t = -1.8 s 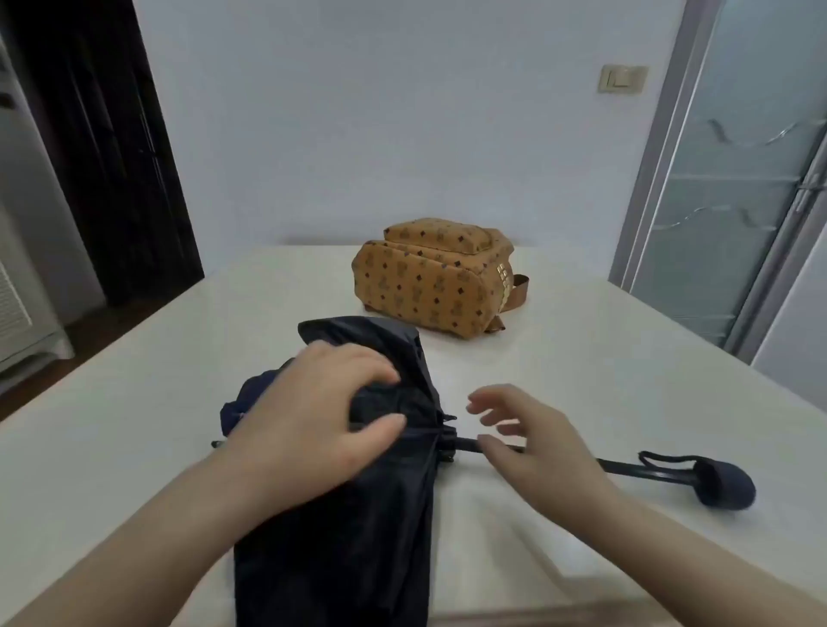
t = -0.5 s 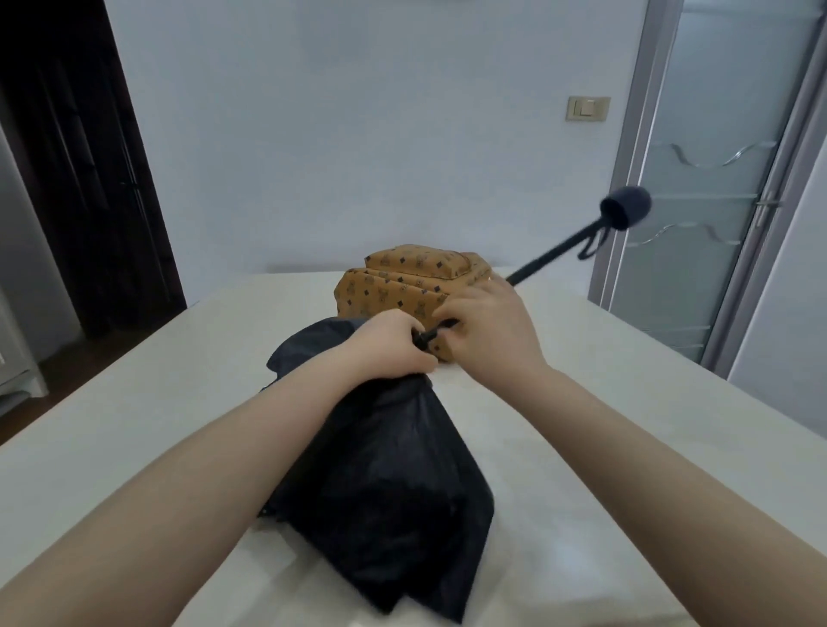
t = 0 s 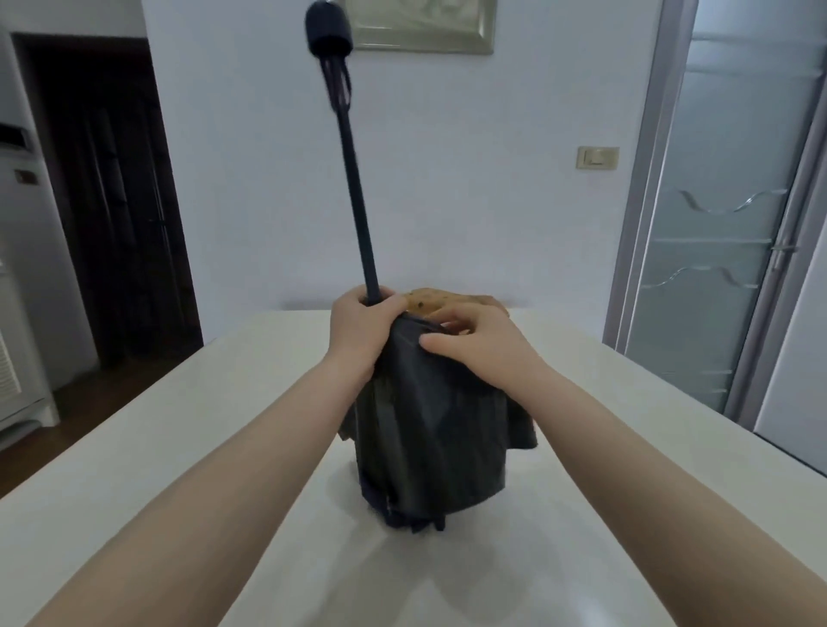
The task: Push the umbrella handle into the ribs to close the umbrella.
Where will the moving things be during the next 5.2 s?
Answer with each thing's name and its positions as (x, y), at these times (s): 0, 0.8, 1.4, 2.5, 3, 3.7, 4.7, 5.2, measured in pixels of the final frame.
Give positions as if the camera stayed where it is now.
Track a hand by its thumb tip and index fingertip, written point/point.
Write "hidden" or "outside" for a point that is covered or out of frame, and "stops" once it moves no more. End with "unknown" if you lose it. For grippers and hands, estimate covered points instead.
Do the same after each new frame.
dark folding umbrella: (416, 394) (400, 415) (413, 418) (419, 422) (422, 421) (419, 417) (431, 416) (437, 416)
left hand: (405, 302)/(403, 300) (416, 299)/(400, 296) (436, 319)/(438, 298) (450, 319)/(445, 302) (454, 310)/(446, 320) (438, 303)/(442, 306) (455, 316)/(452, 327) (468, 313)/(457, 328)
right hand: (418, 333)/(419, 319) (383, 408)/(357, 382) (400, 390)/(411, 324) (411, 366)/(406, 352) (455, 241)/(452, 259) (413, 272)/(392, 301) (439, 282)/(443, 283) (413, 199)/(414, 233)

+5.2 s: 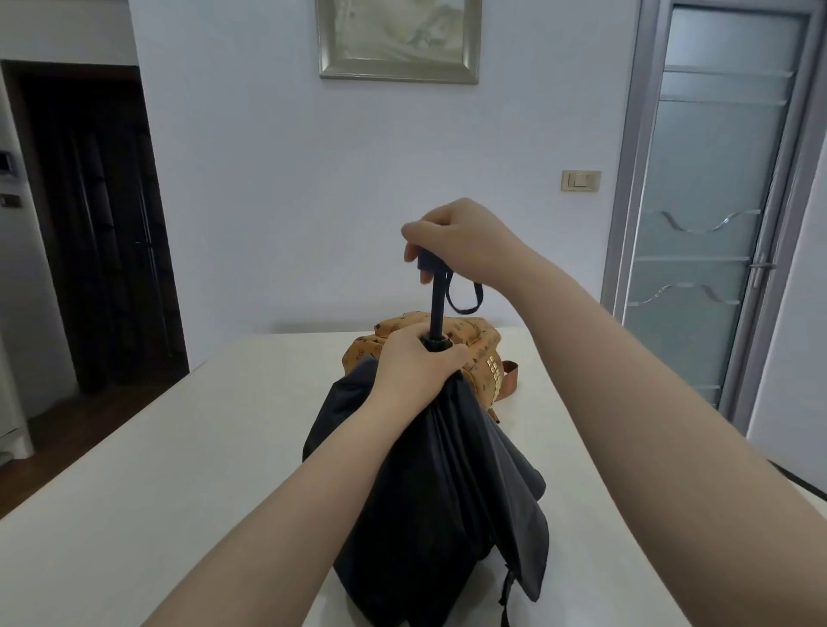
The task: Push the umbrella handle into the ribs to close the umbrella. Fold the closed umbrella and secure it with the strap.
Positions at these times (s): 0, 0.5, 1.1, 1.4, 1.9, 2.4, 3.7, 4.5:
dark folding umbrella: (433, 452) (432, 452) (435, 453) (432, 458) (430, 456) (436, 454) (398, 442) (396, 451)
left hand: (462, 342)/(451, 357) (458, 347)/(451, 354) (470, 343)/(448, 323) (474, 360)/(457, 344) (445, 355)/(432, 365) (459, 355)/(452, 352) (405, 338)/(395, 343) (408, 354)/(404, 354)
right hand: (405, 230)/(406, 263) (403, 294)/(400, 324) (409, 302)/(389, 318) (411, 296)/(395, 311) (395, 295)/(386, 320) (409, 306)/(394, 326) (549, 409)/(538, 423) (522, 376)/(510, 369)

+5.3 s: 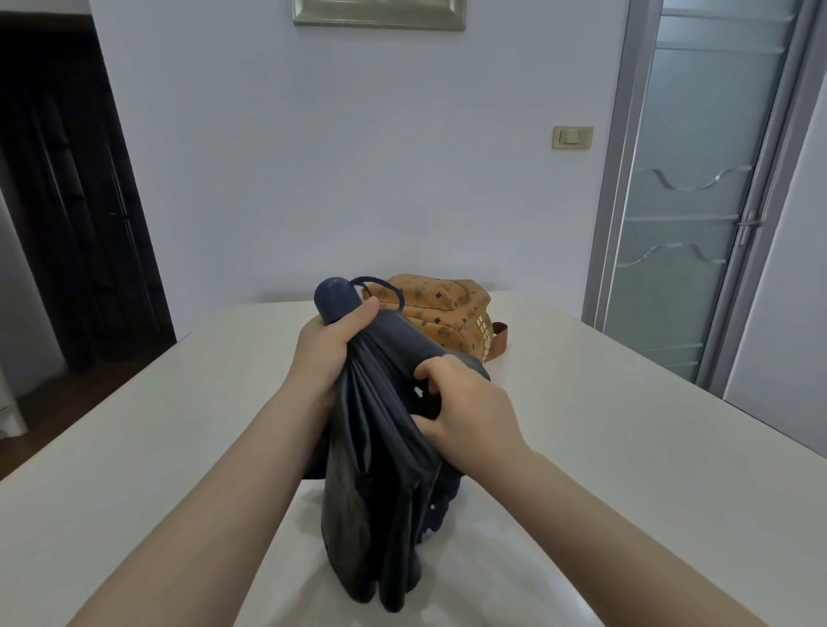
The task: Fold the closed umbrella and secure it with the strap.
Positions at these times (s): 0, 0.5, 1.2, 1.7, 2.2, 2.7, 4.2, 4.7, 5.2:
dark folding umbrella: (385, 414) (403, 429) (421, 415) (437, 418) (436, 401) (433, 404) (434, 416) (422, 419) (407, 434)
left hand: (374, 299)/(377, 310) (398, 319)/(395, 326) (391, 314)/(399, 320) (439, 392)/(457, 362) (429, 437)/(415, 408) (410, 441)/(405, 420) (430, 453)/(427, 427) (416, 421)/(416, 398) (419, 473)/(426, 453)
right hand: (401, 402)/(410, 363) (383, 446)/(381, 404) (435, 426)/(434, 402) (440, 394)/(444, 391) (460, 393)/(449, 378) (454, 420)/(415, 372) (439, 413)/(426, 382) (461, 445)/(459, 422) (450, 398)/(453, 392)

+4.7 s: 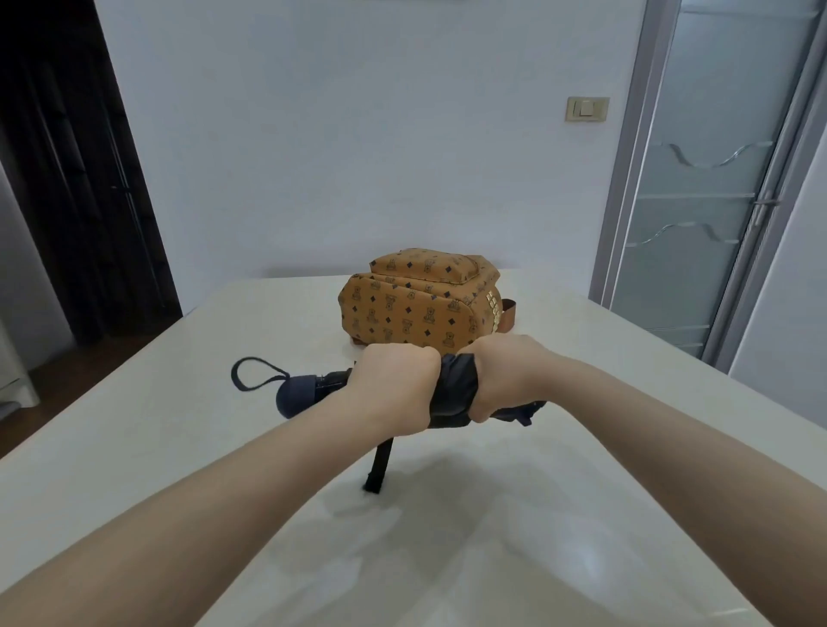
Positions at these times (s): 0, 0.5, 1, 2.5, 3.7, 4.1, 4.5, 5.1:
dark folding umbrella: (433, 390) (418, 405) (407, 369) (433, 383) (431, 399) (442, 408) (440, 418) (429, 417)
left hand: (427, 393)/(427, 369) (430, 442)/(436, 423) (431, 392)/(422, 391) (450, 403)/(440, 385) (440, 427)/(435, 414) (434, 434)/(433, 416) (430, 449)/(437, 419) (415, 445)/(434, 411)
right hand: (471, 416)/(469, 394) (461, 370)/(465, 363) (478, 352)/(484, 305) (440, 383)/(463, 414) (445, 387)/(442, 390) (430, 396)/(433, 383) (430, 412)/(434, 350) (424, 406)/(421, 369)

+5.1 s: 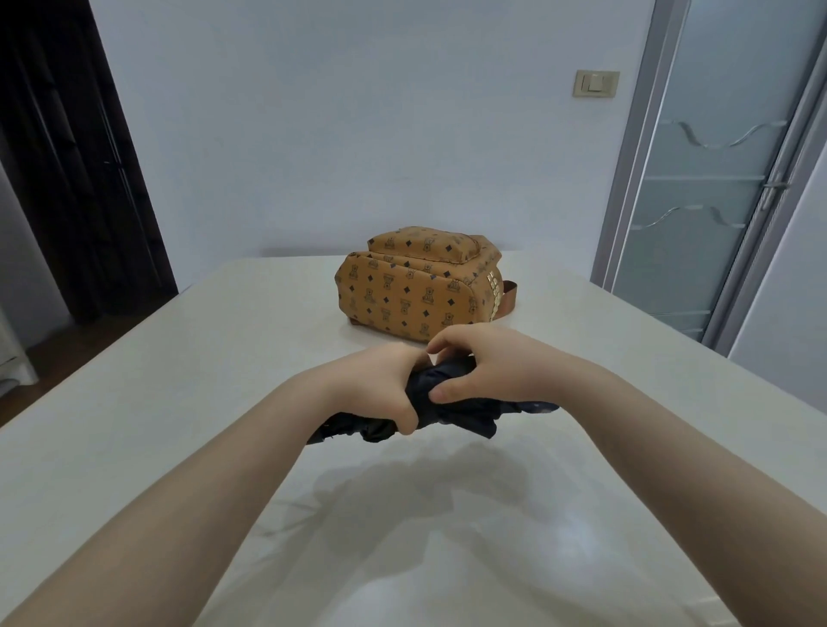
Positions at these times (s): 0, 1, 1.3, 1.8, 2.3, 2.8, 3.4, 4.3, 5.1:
dark folding umbrella: (426, 398) (415, 379) (406, 367) (409, 383) (427, 410) (432, 415) (429, 414) (428, 393) (429, 394)
left hand: (412, 426)/(432, 393) (411, 410)/(424, 388) (400, 397)/(408, 377) (409, 409)/(413, 396) (427, 434)/(430, 419) (416, 438)/(429, 334) (406, 435)/(437, 344) (418, 422)/(457, 364) (425, 420)/(444, 365)
right hand: (422, 388)/(419, 349) (441, 388)/(438, 391) (444, 383)/(423, 364) (445, 386)/(432, 398) (423, 379)/(418, 382) (413, 408)/(452, 411) (408, 400)/(444, 401) (428, 408)/(413, 358) (423, 386)/(435, 381)

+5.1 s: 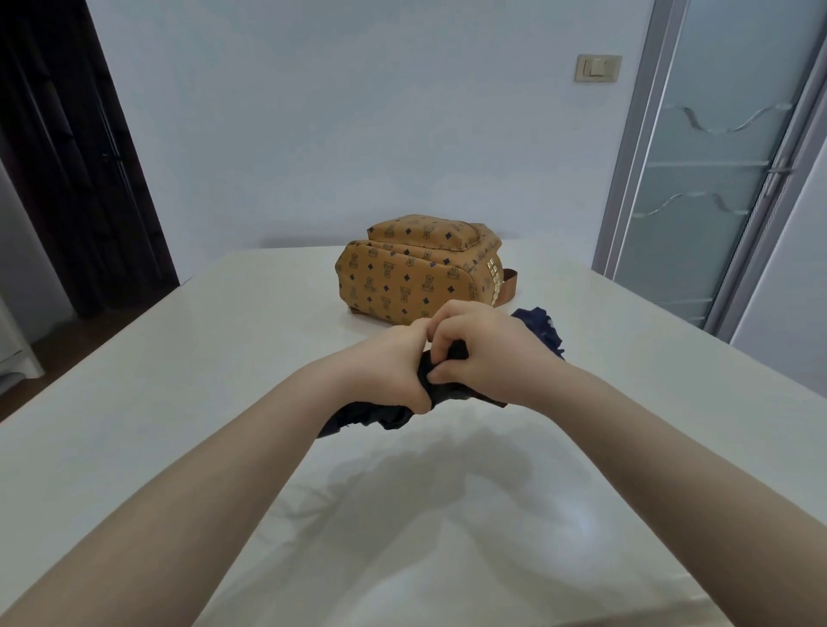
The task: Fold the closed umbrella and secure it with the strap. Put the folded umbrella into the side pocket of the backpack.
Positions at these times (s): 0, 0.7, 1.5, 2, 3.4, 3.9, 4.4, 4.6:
dark folding umbrella: (429, 378) (447, 345) (511, 251) (497, 233) (403, 277) (452, 278) (461, 268) (469, 269)
tan patterned backpack: (419, 271) (419, 271) (422, 276) (421, 277) (365, 270) (348, 269) (349, 270) (349, 252)
left hand: (425, 404)/(445, 350) (430, 340)/(491, 279) (369, 226)/(370, 243) (410, 212)/(381, 228) (315, 252)/(312, 268) (278, 285)/(281, 281) (283, 284)/(263, 262) (359, 273)/(379, 248)
right hand: (424, 370)/(435, 364) (431, 354)/(429, 348) (501, 223)/(492, 237) (491, 205)/(484, 219) (386, 292)/(392, 270) (436, 265)/(426, 272) (445, 245)/(435, 267) (452, 243)/(443, 262)

